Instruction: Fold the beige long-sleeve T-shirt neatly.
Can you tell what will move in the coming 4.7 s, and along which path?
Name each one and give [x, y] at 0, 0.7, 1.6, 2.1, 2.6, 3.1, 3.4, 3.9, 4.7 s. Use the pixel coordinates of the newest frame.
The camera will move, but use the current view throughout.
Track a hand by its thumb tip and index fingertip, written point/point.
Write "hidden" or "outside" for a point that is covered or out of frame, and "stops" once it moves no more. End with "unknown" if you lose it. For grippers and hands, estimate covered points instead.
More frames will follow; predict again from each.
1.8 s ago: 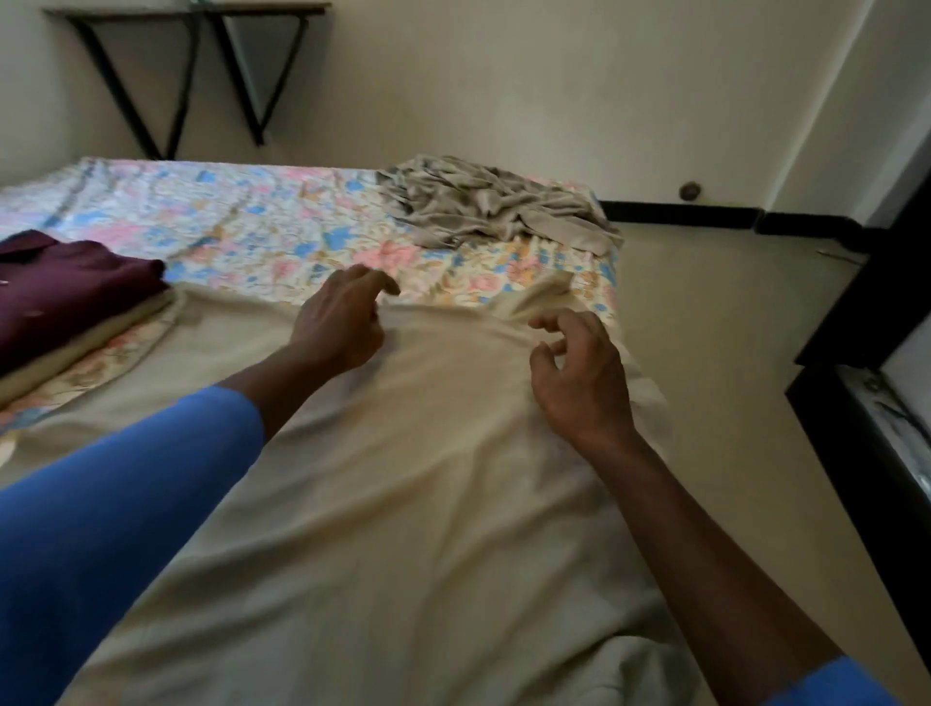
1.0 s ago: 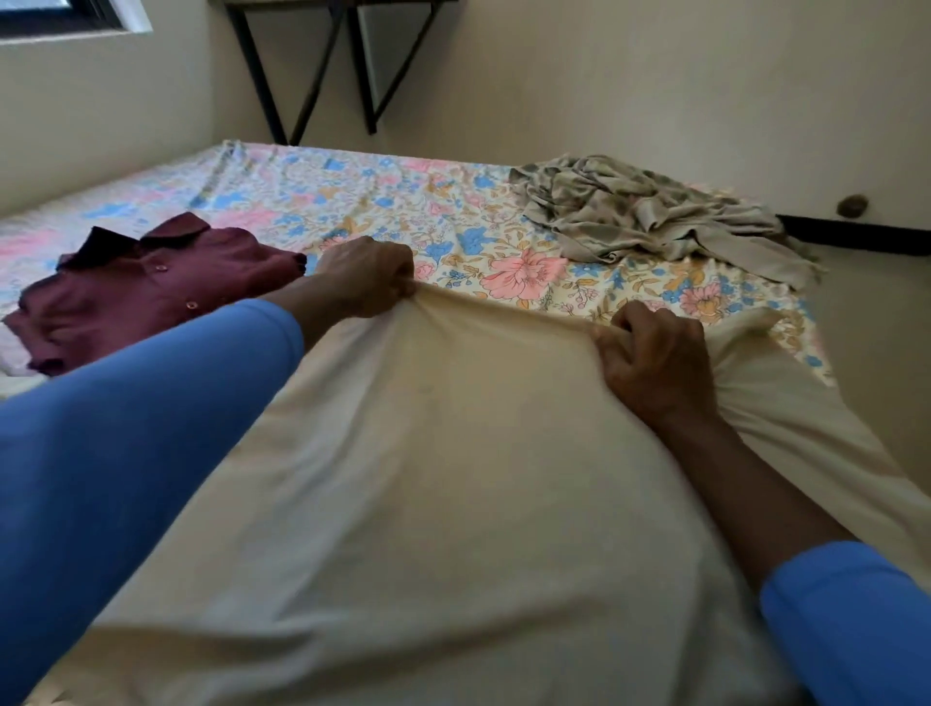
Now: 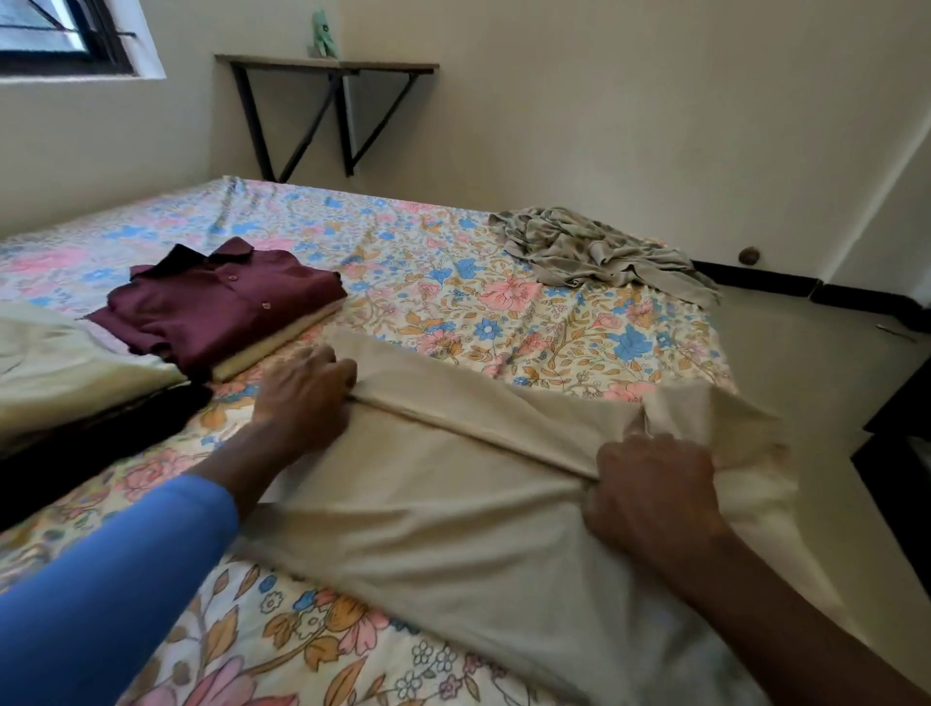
beige buttoned T-shirt: [509, 502] [492, 505] [548, 538] [525, 535] [535, 520] [560, 522] [571, 523] [557, 522] [605, 525]
left hand: [338, 388]/[339, 385] [342, 340]/[307, 332] [567, 480]/[562, 441] [560, 473]/[568, 453] [712, 522]/[688, 476] [729, 506]/[696, 483] [694, 492]/[683, 485] [688, 551]/[705, 520] [669, 417]/[647, 401]
right hand: [586, 464]/[612, 452] [513, 450]/[544, 402] [752, 430]/[765, 453] [771, 453]/[798, 477] [750, 531]/[778, 501] [786, 545]/[801, 544] [811, 579]/[802, 533] [802, 586]/[804, 544] [795, 458]/[789, 450]

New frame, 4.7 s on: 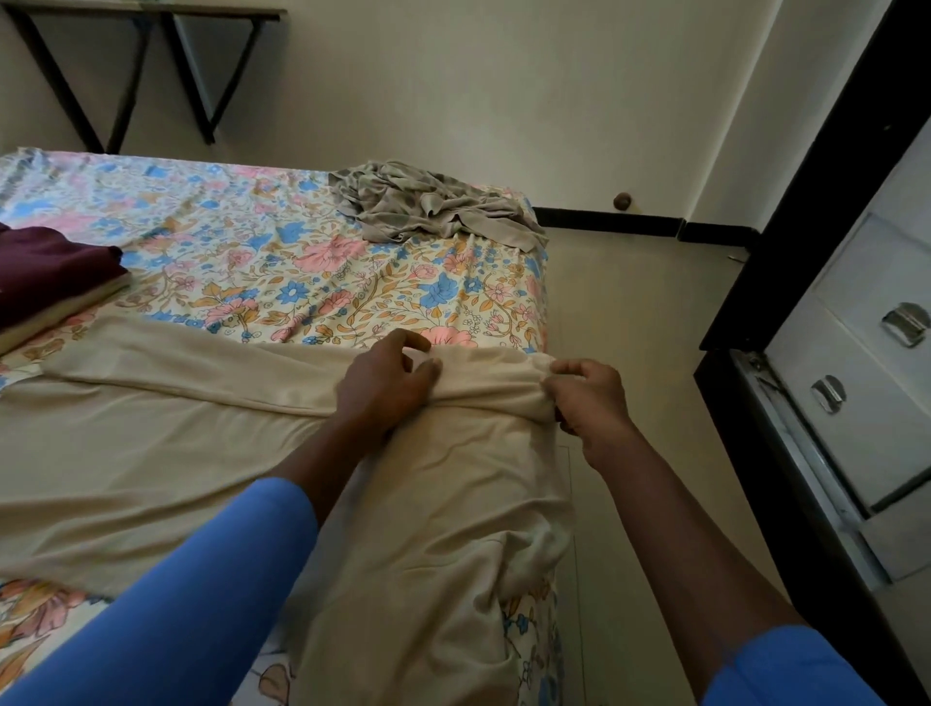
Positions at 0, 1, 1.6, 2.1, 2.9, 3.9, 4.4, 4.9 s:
beige buttoned T-shirt: [371, 466] [323, 470] [264, 457] [252, 455] [256, 438] [226, 498] [250, 494] [268, 437]
left hand: [436, 355]/[424, 343] [137, 382]/[163, 347] [75, 351]/[54, 360] [65, 343]/[61, 342] [71, 330]/[63, 343] outside outside outside
right hand: [546, 378]/[546, 372] [302, 423]/[295, 388] [232, 344]/[251, 359] [98, 336]/[128, 320] [36, 435]/[55, 405] [32, 589]/[60, 562] [131, 605]/[103, 551] [320, 396]/[307, 393]

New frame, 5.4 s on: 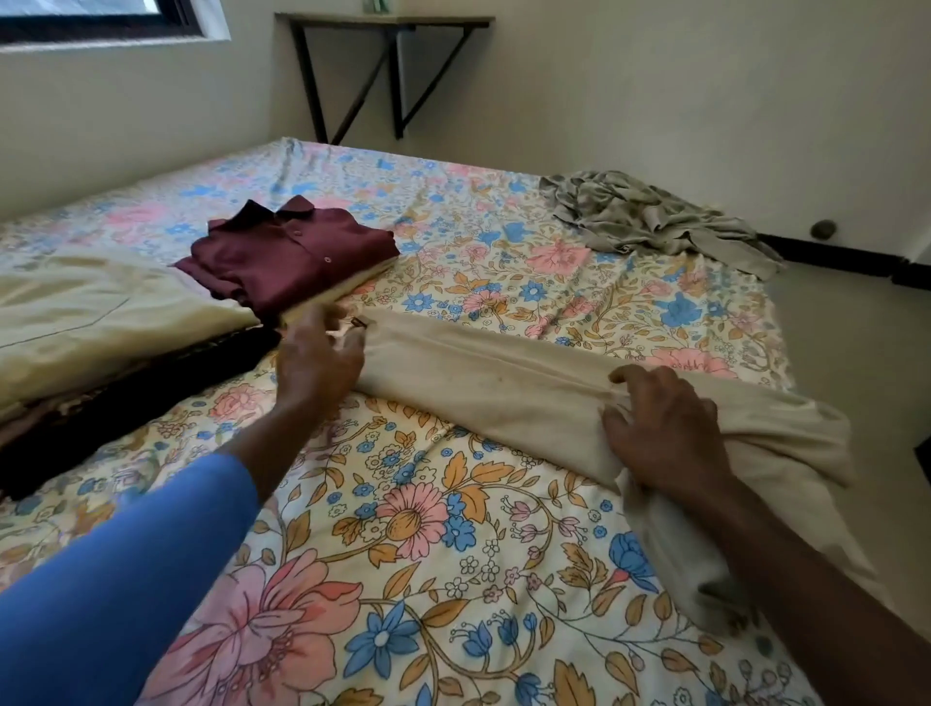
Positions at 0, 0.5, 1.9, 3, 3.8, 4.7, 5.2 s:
beige buttoned T-shirt: [582, 408] [596, 411] [603, 419] [588, 409] [609, 418] [640, 427] [674, 437]
left hand: [356, 333]/[337, 318] [305, 356]/[296, 358] [649, 509]/[657, 472] [678, 419]/[653, 392] [369, 347]/[308, 350] [604, 338]/[583, 340] [547, 373]/[489, 377]
right hand: [606, 406]/[616, 383] [525, 487]/[530, 432] [864, 577]/[873, 533] [823, 456]/[850, 424] [483, 454]/[496, 391] [712, 353]/[655, 367] [715, 451]/[699, 409]

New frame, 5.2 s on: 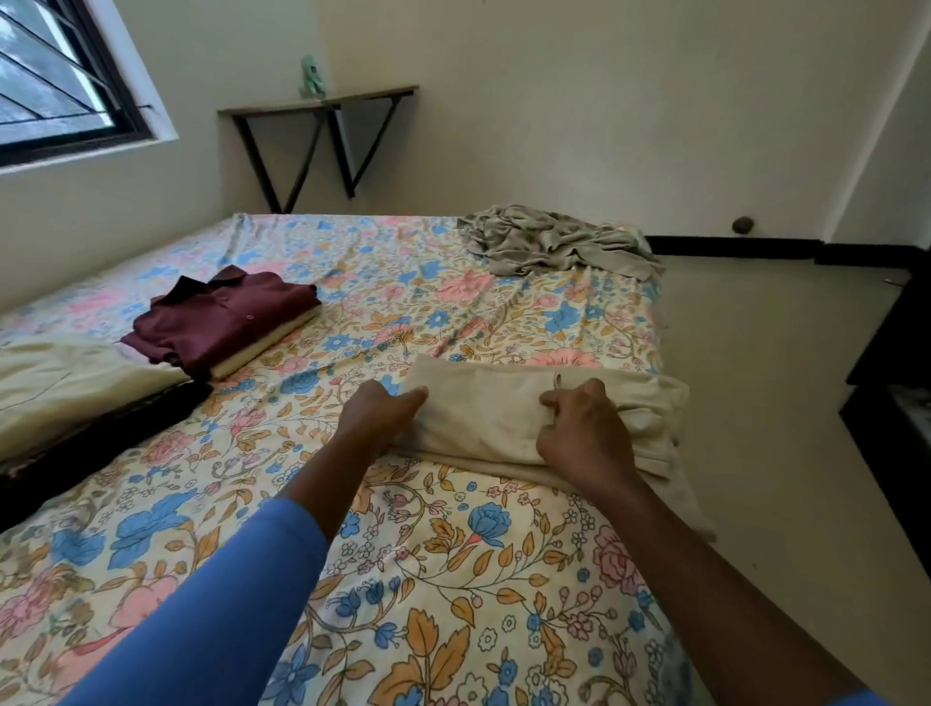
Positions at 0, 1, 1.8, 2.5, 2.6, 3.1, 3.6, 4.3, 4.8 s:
beige buttoned T-shirt: [531, 422] [506, 414] [531, 357] [460, 446] [456, 449] [459, 442] [453, 448] [451, 452] [463, 448]
left hand: [422, 385]/[383, 396] [598, 407]/[563, 410] [475, 265]/[490, 273] [435, 436]/[424, 423] [445, 444]/[440, 442] [479, 463]/[467, 467] [475, 459]/[469, 470] [466, 482]/[480, 477] [453, 457]/[450, 420]
right hand: [554, 427]/[547, 395] [605, 413]/[602, 429] [632, 332]/[634, 326] [506, 402]/[520, 383] [501, 370]/[516, 366] [488, 468]/[497, 475] [483, 479]/[505, 470] [482, 483]/[490, 478] [482, 436]/[515, 422]

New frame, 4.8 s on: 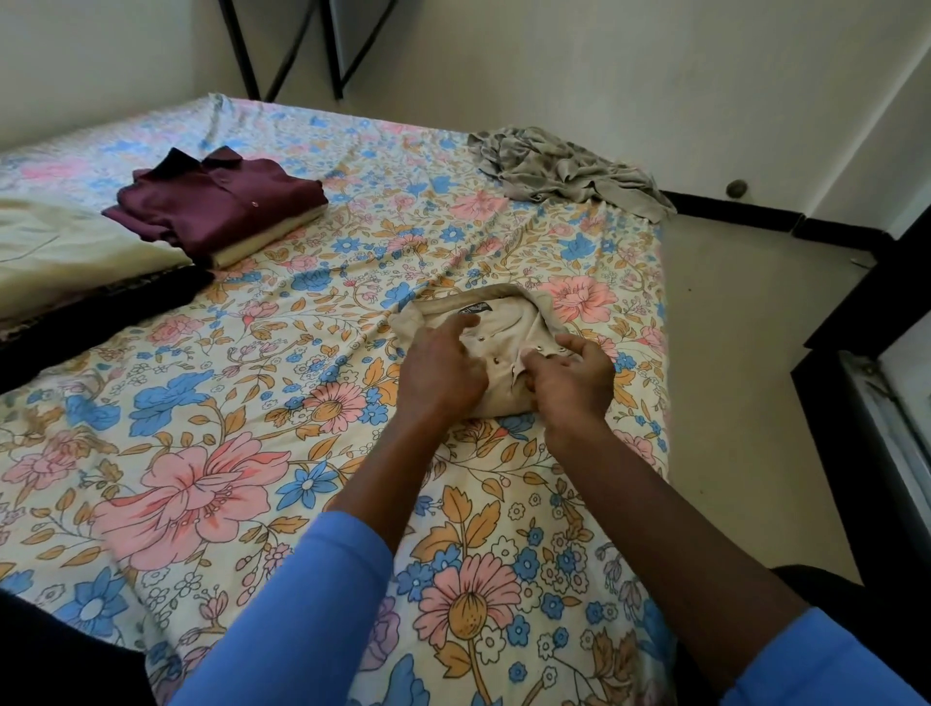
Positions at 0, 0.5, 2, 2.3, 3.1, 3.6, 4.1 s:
left hand: [484, 359]/[482, 326] [484, 346]/[484, 343] [497, 347]/[482, 338] [487, 339]/[500, 324] [489, 322]/[493, 316] [478, 334]/[486, 322] [477, 336]/[475, 331]
right hand: [518, 341]/[548, 332] [516, 343]/[523, 328] [504, 355]/[509, 338] [513, 325]/[529, 315] [512, 327]/[512, 322] [507, 336]/[506, 324] [508, 341]/[504, 327]

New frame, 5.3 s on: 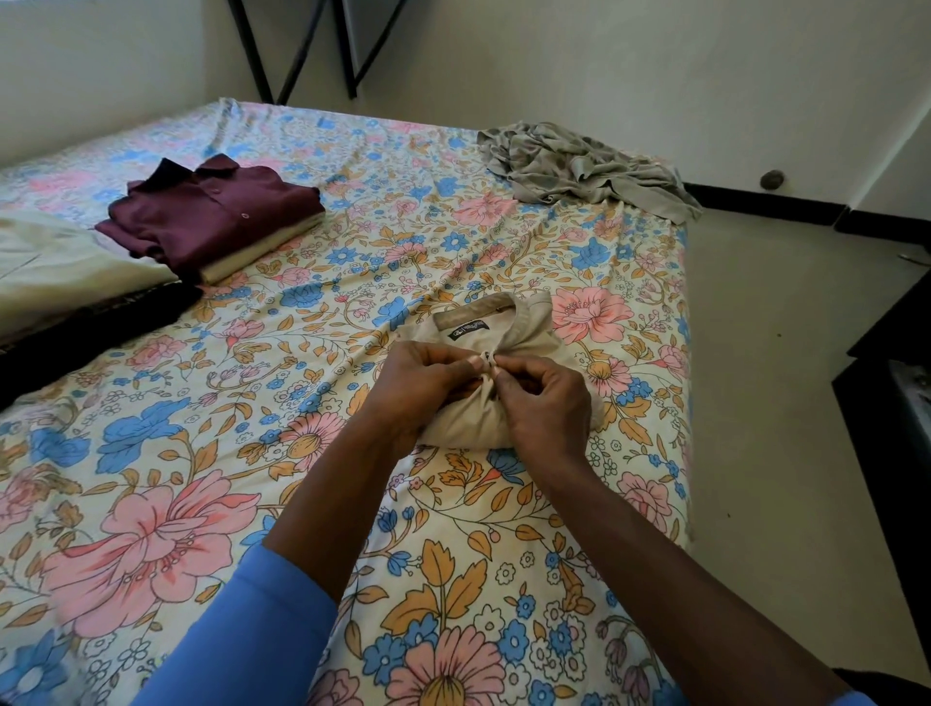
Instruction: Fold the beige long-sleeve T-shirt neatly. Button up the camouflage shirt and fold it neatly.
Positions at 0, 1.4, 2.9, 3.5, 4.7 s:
beige buttoned T-shirt: [490, 371] [480, 372] [455, 352] outside hidden
camouflage shirt: [580, 169] [580, 169] [580, 169] hidden [572, 144]
left hand: [477, 367]/[486, 368] [438, 318]/[428, 325] [382, 337]/[381, 320] outside [458, 238]/[439, 218]
right hand: [498, 366]/[497, 355] [490, 363]/[506, 337] [480, 324]/[502, 294] outside [537, 190]/[546, 186]

